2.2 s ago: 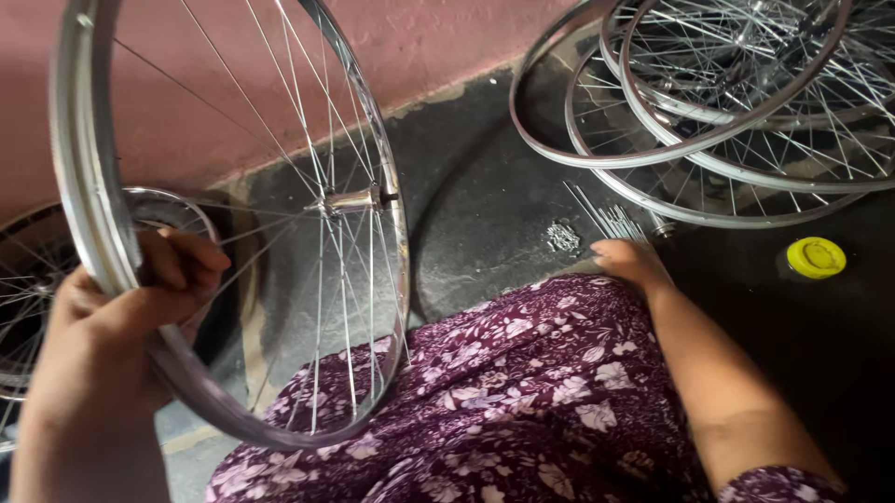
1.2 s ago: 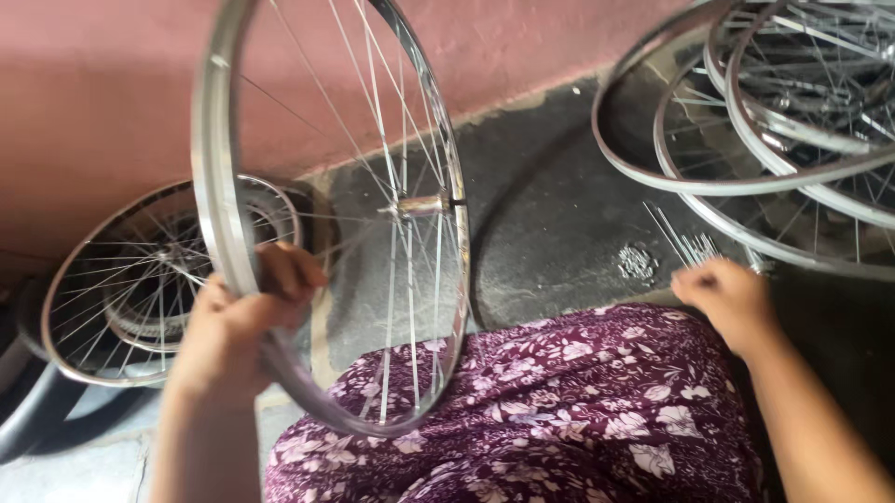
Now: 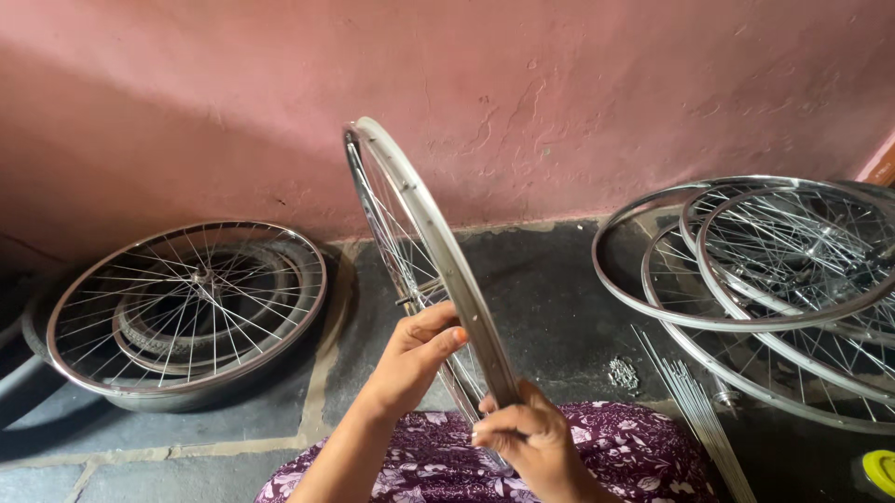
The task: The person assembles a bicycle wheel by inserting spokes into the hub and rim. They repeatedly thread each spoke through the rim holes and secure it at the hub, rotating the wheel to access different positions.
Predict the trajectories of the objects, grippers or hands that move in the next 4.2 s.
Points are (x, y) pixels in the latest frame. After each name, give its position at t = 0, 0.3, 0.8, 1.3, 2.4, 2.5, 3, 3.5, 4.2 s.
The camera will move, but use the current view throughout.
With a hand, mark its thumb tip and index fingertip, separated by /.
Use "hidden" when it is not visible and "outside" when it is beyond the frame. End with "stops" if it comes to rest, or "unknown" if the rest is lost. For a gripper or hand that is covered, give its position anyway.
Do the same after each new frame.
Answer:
small metal spoke nipple: (475, 435) (480, 456) (494, 477) (558, 373) (482, 343) (490, 335) hidden hidden hidden
left hand: (464, 333)/(481, 311) (500, 343)/(507, 337) (491, 359)/(494, 354) (481, 339)/(492, 338) (480, 332)/(490, 328) (480, 337)/(487, 327) (485, 340)/(496, 334) stops
right hand: (473, 443)/(477, 431) (482, 469)/(485, 455) (497, 474)/(498, 467) (562, 380)/(566, 362) (493, 359)/(483, 343) (500, 362)/(489, 339) (514, 439)/(538, 389) (505, 489)/(507, 427) (503, 482)/(506, 456)

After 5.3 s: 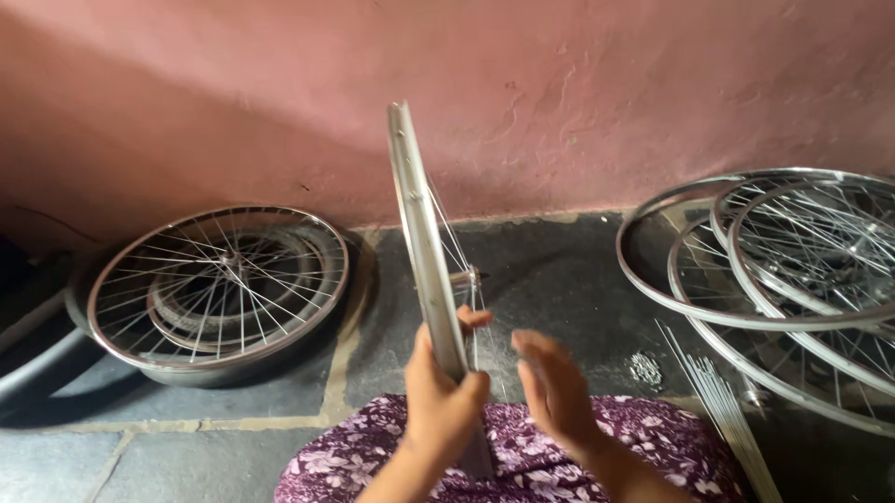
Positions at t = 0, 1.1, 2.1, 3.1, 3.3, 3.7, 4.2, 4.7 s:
partly laced bicycle wheel: (441, 282) (431, 272) (420, 280) (404, 271) (398, 275) stops
thin steel spoke: hidden hidden (731, 428) (551, 257) (539, 284) (540, 288) stops
left hand: (474, 375)/(465, 313) (429, 424)/(427, 367) (352, 417)/(337, 333) (310, 344)/(280, 299) (301, 353)/(270, 303) (290, 377)/(263, 313) (294, 383)/(267, 317) (298, 380)/(268, 314)
right hand: (521, 365)/(517, 339) (551, 325)/(540, 294) (784, 487)/(791, 498) (643, 286)/(632, 277) (617, 298)/(607, 286) (623, 306)/(612, 297) stops

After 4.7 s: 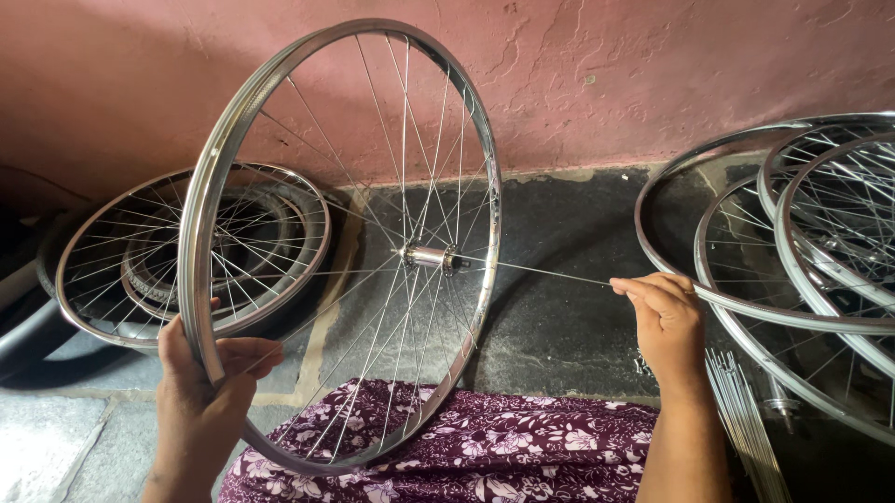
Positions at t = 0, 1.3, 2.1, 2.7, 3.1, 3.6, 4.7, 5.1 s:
partly laced bicycle wheel: (357, 251) (398, 260) (388, 256) (385, 265) (384, 265) (383, 257) (418, 248) (353, 246)
thin steel spoke: (534, 271) (391, 247) (379, 234) (382, 207) (386, 212) (362, 277) hidden hidden
left hand: (243, 371)/(205, 301) (223, 371)/(284, 325) (308, 210)/(308, 208) (380, 150)/(311, 141) (356, 144)/(372, 139) (278, 287)/(290, 283) (307, 389)/(324, 377) (274, 398)/(266, 362)
right hand: (627, 291)/(616, 282) (471, 293)/(482, 252) (478, 291)/(479, 261) (472, 300)/(470, 267) (471, 302)/(469, 269) (473, 298)/(472, 266) (448, 292)/(437, 273) (652, 319)/(646, 301)

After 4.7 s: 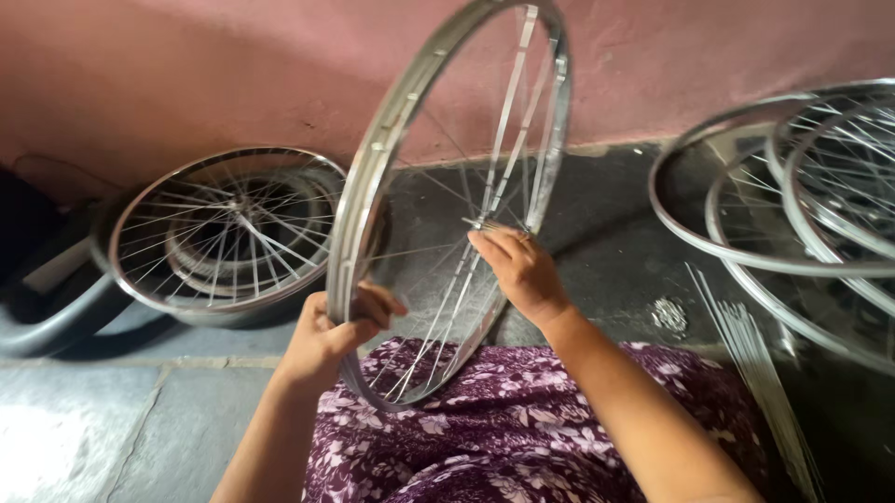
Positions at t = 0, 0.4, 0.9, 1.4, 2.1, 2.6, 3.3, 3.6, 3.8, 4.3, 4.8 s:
partly laced bicycle wheel: (459, 210) (404, 206) (412, 180) (435, 191) (412, 189) (417, 184) (413, 186) (418, 184) (422, 184) (474, 206) (490, 207)
small metal spoke nipple: hidden hidden hidden hidden hidden hidden hidden hidden (549, 287) (511, 390) (519, 379)
left hand: (369, 333)/(383, 323) (343, 339)/(334, 308) (342, 232)/(347, 190) (386, 260)/(399, 230) (354, 283)/(362, 245) (349, 285)/(359, 245) (361, 289)/(366, 253) (370, 288)/(373, 251) (392, 276)/(388, 247) (512, 293)/(547, 267) (554, 288)/(556, 286)
right hand: (482, 253)/(473, 235) (665, 282)/(660, 265) (652, 312)/(650, 311) (639, 302)/(638, 301) (654, 313)/(650, 314) (656, 315)/(651, 316) (656, 316)/(650, 317) (616, 296)/(612, 288) (556, 285)/(558, 285) (516, 398)/(510, 387) (524, 385)/(521, 376)

